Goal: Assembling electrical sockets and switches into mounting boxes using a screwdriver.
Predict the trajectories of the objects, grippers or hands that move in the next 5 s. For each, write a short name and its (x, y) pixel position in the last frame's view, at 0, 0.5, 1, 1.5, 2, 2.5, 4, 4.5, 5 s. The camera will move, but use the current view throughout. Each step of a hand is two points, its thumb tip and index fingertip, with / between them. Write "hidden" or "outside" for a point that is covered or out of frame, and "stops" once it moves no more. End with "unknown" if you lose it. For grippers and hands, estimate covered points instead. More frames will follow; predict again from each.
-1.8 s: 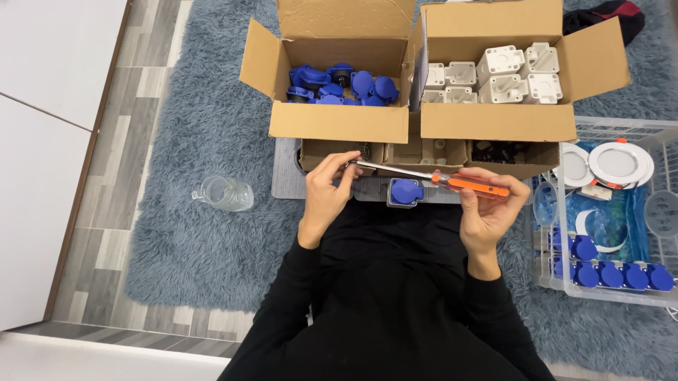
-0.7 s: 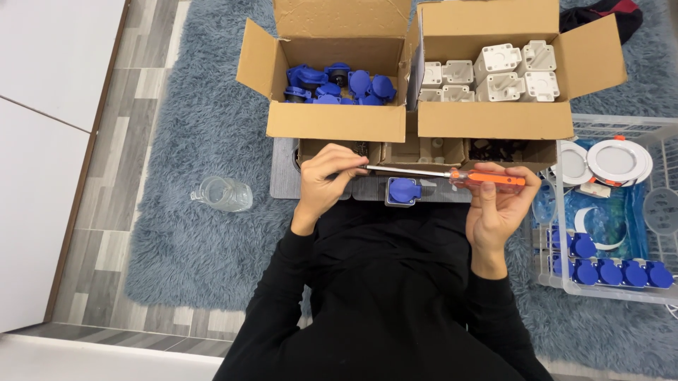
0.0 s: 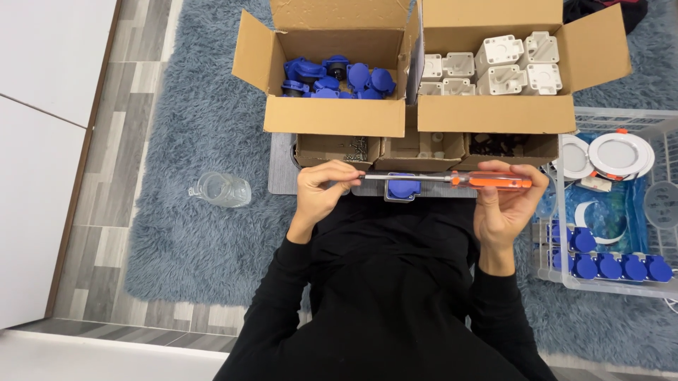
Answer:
orange-handled screwdriver: (460, 179) (438, 189) (379, 185) (359, 167) (385, 166) (395, 184) (404, 188) (402, 193) (399, 184)
left hand: (361, 181)/(359, 177) (388, 207)/(391, 189) (386, 205)/(381, 158) (377, 181)/(352, 147) (400, 180)/(389, 145) (401, 191)/(408, 166) (400, 187)/(424, 161) (414, 204)/(426, 173) (415, 195)/(419, 161)
right hand: (491, 182)/(520, 170) (460, 188)/(499, 154) (413, 196)/(431, 165) (392, 202)/(407, 173) (391, 201)/(408, 174) stops

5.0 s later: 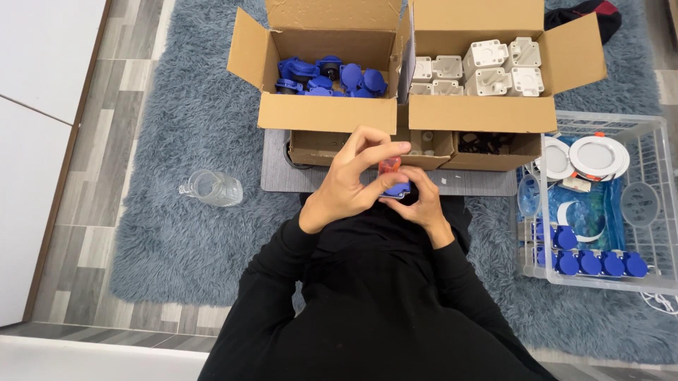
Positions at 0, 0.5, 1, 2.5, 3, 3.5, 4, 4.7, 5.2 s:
orange-handled screwdriver: (389, 167) (390, 165) (389, 165) (387, 176) (388, 171) (386, 173) (391, 178) (354, 165) (292, 138)
left hand: (403, 178)/(408, 144) (399, 174)/(408, 142) (397, 173)/(409, 145) (402, 189)/(408, 155) (400, 180)/(406, 151) (391, 176)/(407, 153) (401, 187)/(410, 159) (378, 180)/(375, 147) (313, 141)/(282, 121)

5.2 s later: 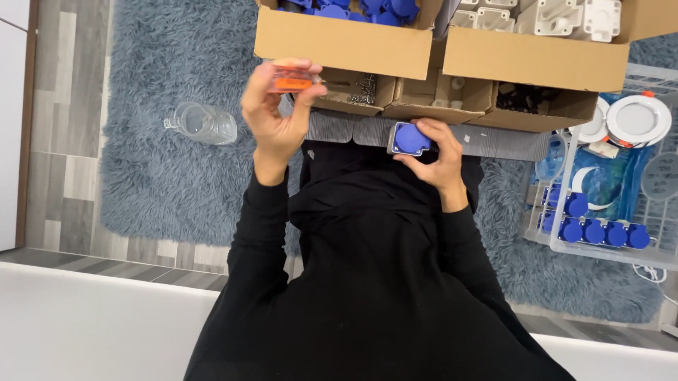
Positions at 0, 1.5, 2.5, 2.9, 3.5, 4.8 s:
orange-handled screwdriver: (298, 83) (328, 160) (333, 161) (341, 155) (332, 119) (417, 99)
left hand: (324, 87)/(285, 58) (339, 179)/(255, 133) (348, 178)/(269, 130) (356, 170)/(278, 124) (352, 131)/(289, 86) (446, 121)/(450, 72)
right hand: (394, 157)/(418, 126) (416, 168)/(419, 156) (414, 167)/(418, 161) (407, 165)/(421, 142) (386, 160)/(389, 163) (387, 163)/(397, 171)

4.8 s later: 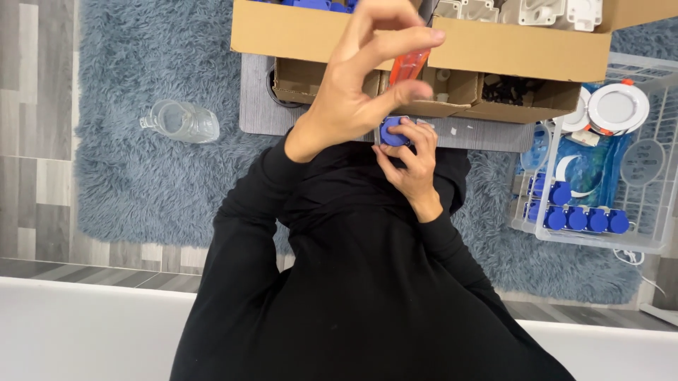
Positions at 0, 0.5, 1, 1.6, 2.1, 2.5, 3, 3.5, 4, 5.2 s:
orange-handled screwdriver: (405, 74) (410, 74) (409, 71) (414, 78) (415, 87) (417, 89) (420, 105) (419, 102) (416, 91) (416, 95)
left hand: (435, 97)/(438, 43) (416, 87)/(439, 49) (425, 84)/(440, 48) (428, 92)/(451, 41) (422, 94)/(450, 54) (422, 96)/(452, 59) (416, 92)/(459, 68) (434, 123)/(455, 68) (426, 107)/(451, 60) (432, 115)/(448, 66)
right hand: (377, 146)/(386, 153) (377, 144)/(387, 153) (378, 140)/(389, 150) (378, 137)/(386, 141) stops

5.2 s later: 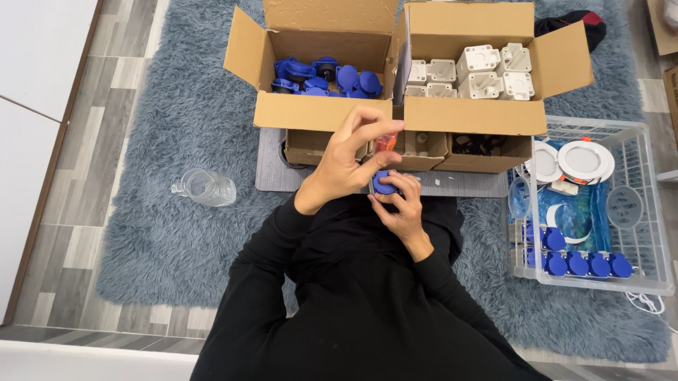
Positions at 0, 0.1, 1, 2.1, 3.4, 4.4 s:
orange-handled screwdriver: (386, 144) (385, 144) (384, 143) (384, 141) (387, 147) (382, 248)
left hand: (400, 158)/(403, 123) (398, 154)/(403, 123) (385, 143)/(404, 118) (392, 153)/(399, 117) (392, 160)/(400, 120) (373, 240)/(389, 248)
right hand: (369, 193)/(376, 196) (369, 194)/(376, 196) (369, 193)/(375, 196) (369, 193)/(375, 196) (368, 193)/(375, 196) (372, 192)/(376, 177)

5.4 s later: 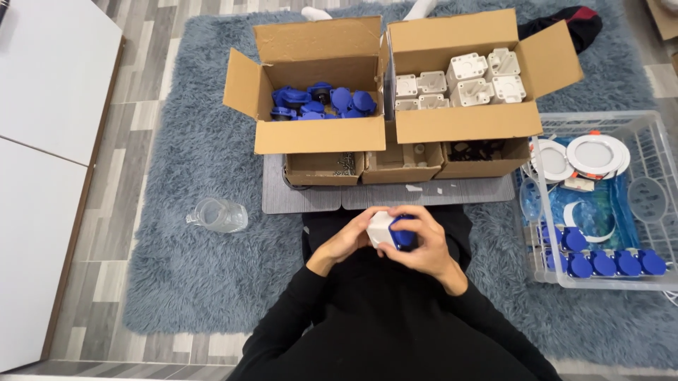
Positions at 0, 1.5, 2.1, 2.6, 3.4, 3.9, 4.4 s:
white socket box with blue cover: (391, 232) (387, 219) (385, 225) (387, 222) stops
left hand: (368, 215)/(392, 208) (389, 242)/(383, 195) (382, 234)/(386, 207) (387, 250)/(383, 195) (390, 246)/(384, 202) (386, 234)/(383, 202) (387, 242)/(380, 197)
right hand: (378, 245)/(392, 227) (389, 233)/(394, 204) (382, 245)/(390, 201) (387, 235)/(392, 203) (391, 231)/(397, 201) (388, 234)/(393, 199) (388, 236)/(394, 205)

